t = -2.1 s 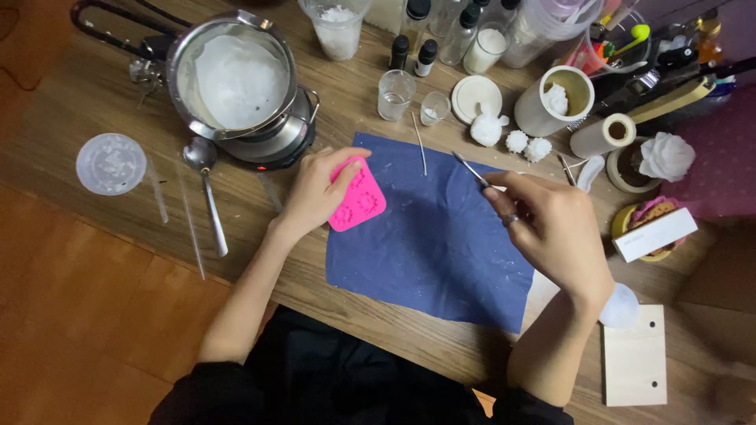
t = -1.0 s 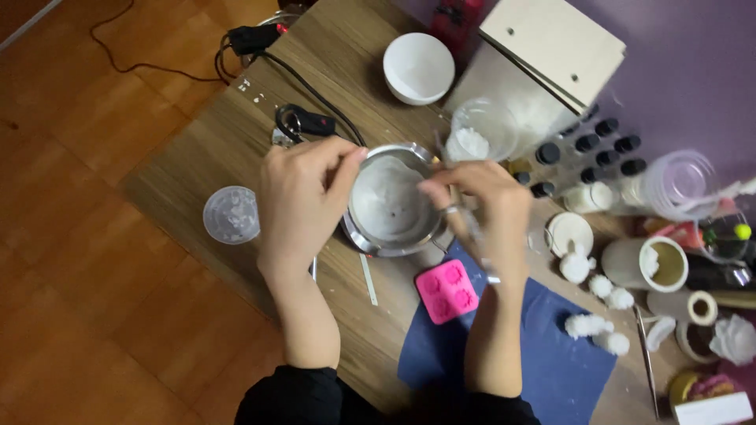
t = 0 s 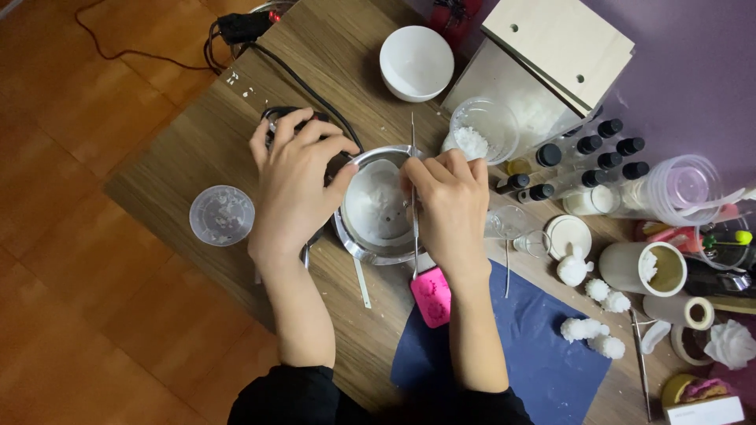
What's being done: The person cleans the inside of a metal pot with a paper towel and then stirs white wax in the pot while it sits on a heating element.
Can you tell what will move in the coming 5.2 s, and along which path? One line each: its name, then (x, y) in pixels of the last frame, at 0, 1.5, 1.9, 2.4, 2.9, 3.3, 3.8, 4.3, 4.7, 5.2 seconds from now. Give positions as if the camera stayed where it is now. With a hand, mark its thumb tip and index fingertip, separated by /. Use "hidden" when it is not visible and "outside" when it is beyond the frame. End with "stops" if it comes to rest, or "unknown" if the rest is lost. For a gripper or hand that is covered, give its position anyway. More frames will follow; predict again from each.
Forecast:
metal double-ended spatula: (415, 196) (439, 212) (446, 211) (440, 203) (436, 210) (439, 205) (436, 193) (443, 190) (460, 183) (457, 179)
thin white wax sheet: (379, 203) (393, 201) (396, 195) (398, 196) (399, 199) (404, 196) (410, 193) (399, 182) (410, 177) (410, 177)
left hand: (351, 169)/(353, 157) (390, 166)/(389, 177) (391, 166)/(388, 180) (392, 167)/(384, 190) (395, 173)/(387, 194) (401, 170)/(391, 191) (415, 179)/(400, 199) (376, 179)/(391, 175) (385, 165)/(395, 170) (392, 161)/(386, 179)
right hand: (418, 179)/(411, 198) (438, 208)/(427, 222) (424, 196)/(429, 217) (441, 201)/(430, 210) (431, 210)/(425, 213) (434, 208)/(431, 206) (434, 206)/(435, 193) (428, 195)/(438, 190) (429, 182)/(452, 196) (426, 180)/(450, 193)

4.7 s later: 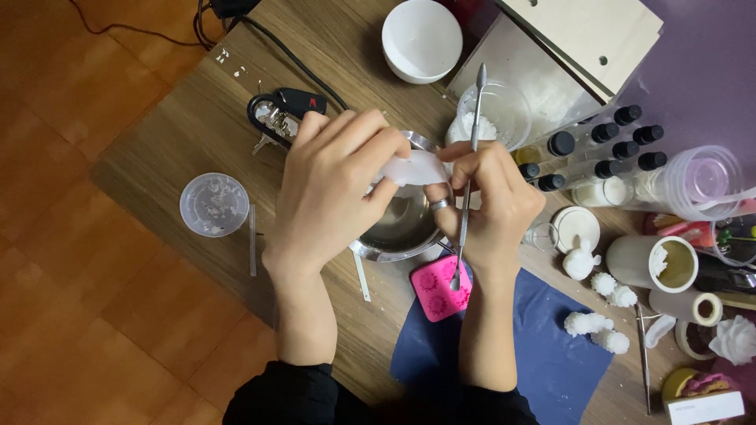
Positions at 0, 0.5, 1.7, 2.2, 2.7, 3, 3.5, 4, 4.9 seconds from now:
metal double-ended spatula: (469, 177) (465, 173) (446, 187) (443, 191) (439, 191) stops
thin white wax sheet: (413, 169) (413, 169) (414, 182) (412, 185) stops
left hand: (387, 156)/(397, 162) (395, 152)/(387, 172) (405, 202)/(400, 200) (402, 205)/(401, 203) (397, 202)/(395, 205) (395, 200)/(395, 206) (393, 202)/(395, 206) (390, 204)/(399, 198) (394, 209)/(400, 207)
right hand: (435, 176)/(459, 191) (431, 174)/(457, 187) (444, 208)/(443, 187) (443, 210)/(444, 192) (441, 205)/(440, 191) (446, 198)/(439, 192) (444, 204)/(437, 193) (435, 210)/(433, 189) (437, 212)/(434, 190)

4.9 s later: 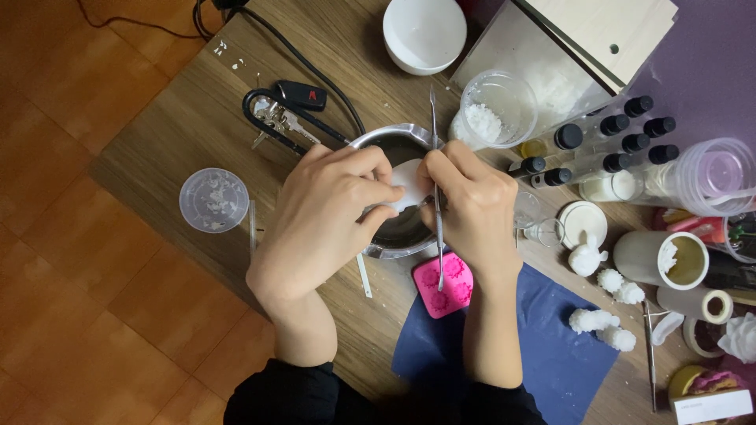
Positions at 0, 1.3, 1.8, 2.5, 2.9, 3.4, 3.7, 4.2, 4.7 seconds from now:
metal double-ended spatula: (437, 189) (438, 202) (476, 206) (458, 209) (456, 213) stops
left hand: (395, 206)/(400, 204) (391, 203)/(403, 202) (390, 206)/(399, 205) (375, 183)/(398, 188) (376, 184)/(394, 187) (373, 189)/(394, 190) (374, 190)/(395, 191) (373, 188)/(396, 192) (372, 197)/(396, 197)
right hand: (439, 209)/(435, 186) (403, 211)/(417, 174) (447, 178)/(427, 180) (409, 214)/(422, 178) (407, 213)/(420, 185) (405, 216)/(418, 190) stops

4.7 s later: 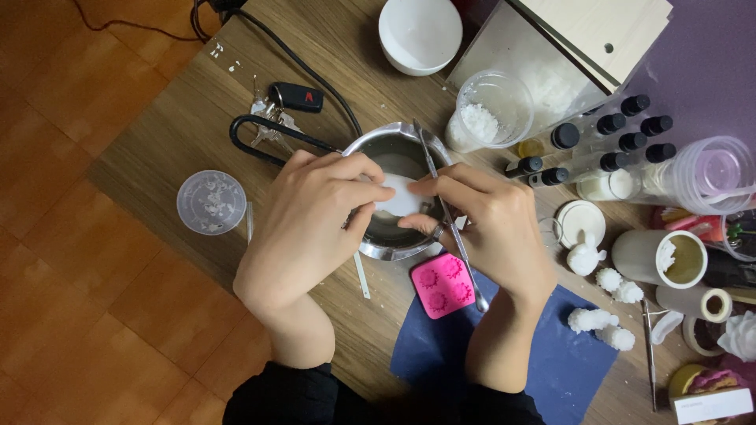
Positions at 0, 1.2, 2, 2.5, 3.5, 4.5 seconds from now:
metal double-ended spatula: (448, 215) (445, 213) (427, 200) (421, 192) (412, 211) (559, 254)
thin white wax sheet: (399, 195) (399, 188) (390, 188) (392, 179) (410, 176) (408, 176)
left hand: (368, 198)/(392, 198) (371, 187)/(388, 189) (370, 192)/(386, 188) (383, 207)/(392, 169) (371, 209)/(387, 193) (357, 174)/(367, 179)
right hand: (401, 219)/(414, 193) (401, 210)/(418, 189) (420, 176)/(419, 192) (429, 170)/(428, 204) (410, 182)/(409, 213) (520, 246)/(518, 236)

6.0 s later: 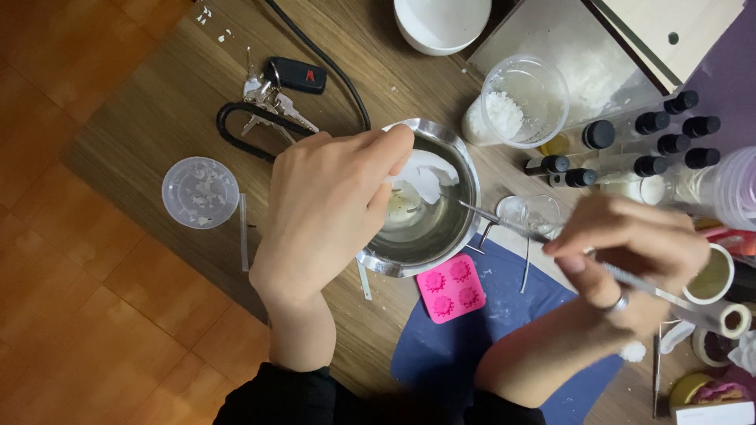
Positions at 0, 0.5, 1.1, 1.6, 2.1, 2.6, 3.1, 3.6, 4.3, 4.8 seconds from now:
metal double-ended spatula: (597, 267) (514, 205) (513, 215) (541, 234) (574, 251) (526, 271) (517, 280) (480, 250) (466, 246) (465, 247)
thin white wax sheet: (423, 175) (417, 178) (418, 179) (407, 164) (407, 174) (413, 169) stops
left hand: (362, 171)/(375, 176) (362, 169)/(375, 175) (361, 172)/(371, 177) (339, 170)/(352, 166) (357, 167)/(371, 162) (361, 172)/(384, 172) (361, 164)/(385, 170) (363, 167)/(386, 175) (357, 171)/(376, 181) (366, 171)/(382, 174)
right hand: (566, 252)/(553, 255) (537, 201)/(531, 201) (527, 209)/(523, 215) (555, 225)/(548, 235) (571, 224)/(551, 242) (512, 244)/(492, 255) (464, 265)/(454, 261) (442, 240)/(447, 242) (430, 239)/(435, 240) (426, 239)/(432, 241)

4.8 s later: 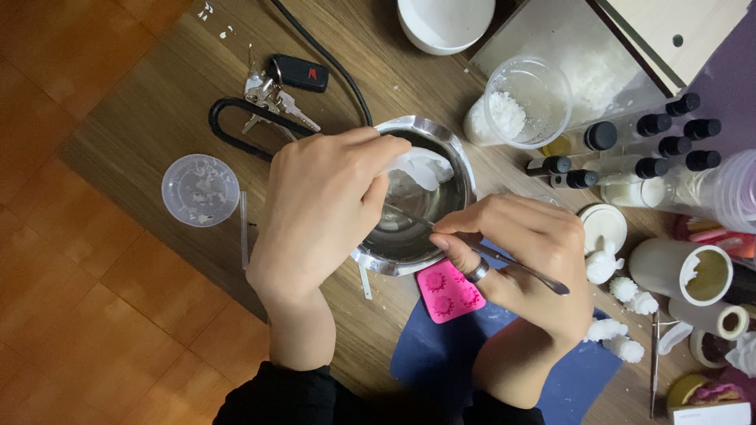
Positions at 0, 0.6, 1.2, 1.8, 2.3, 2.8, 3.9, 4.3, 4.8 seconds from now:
metal double-ended spatula: (472, 244) (467, 247) (470, 249) (470, 251) (470, 249) (466, 266) (526, 270) (536, 269) (540, 261)
thin white wax sheet: (419, 166) (419, 168) (421, 175) (419, 180) (421, 188) (421, 194) (433, 183) stops
left hand: (372, 168)/(388, 171) (373, 172)/(408, 157) (375, 180)/(397, 173) (383, 194)/(380, 192) (370, 182)/(398, 173) (365, 178)/(399, 181) (366, 155)/(396, 190) (372, 150)/(395, 187) (350, 158)/(387, 187)
right hand: (434, 237)/(439, 239) (424, 234)/(428, 236) (425, 239)/(433, 238) (432, 238)/(435, 238) (435, 227)/(438, 231) (435, 242)/(431, 249) (492, 254)/(486, 251) (495, 253)/(493, 245) (495, 245)/(495, 238)

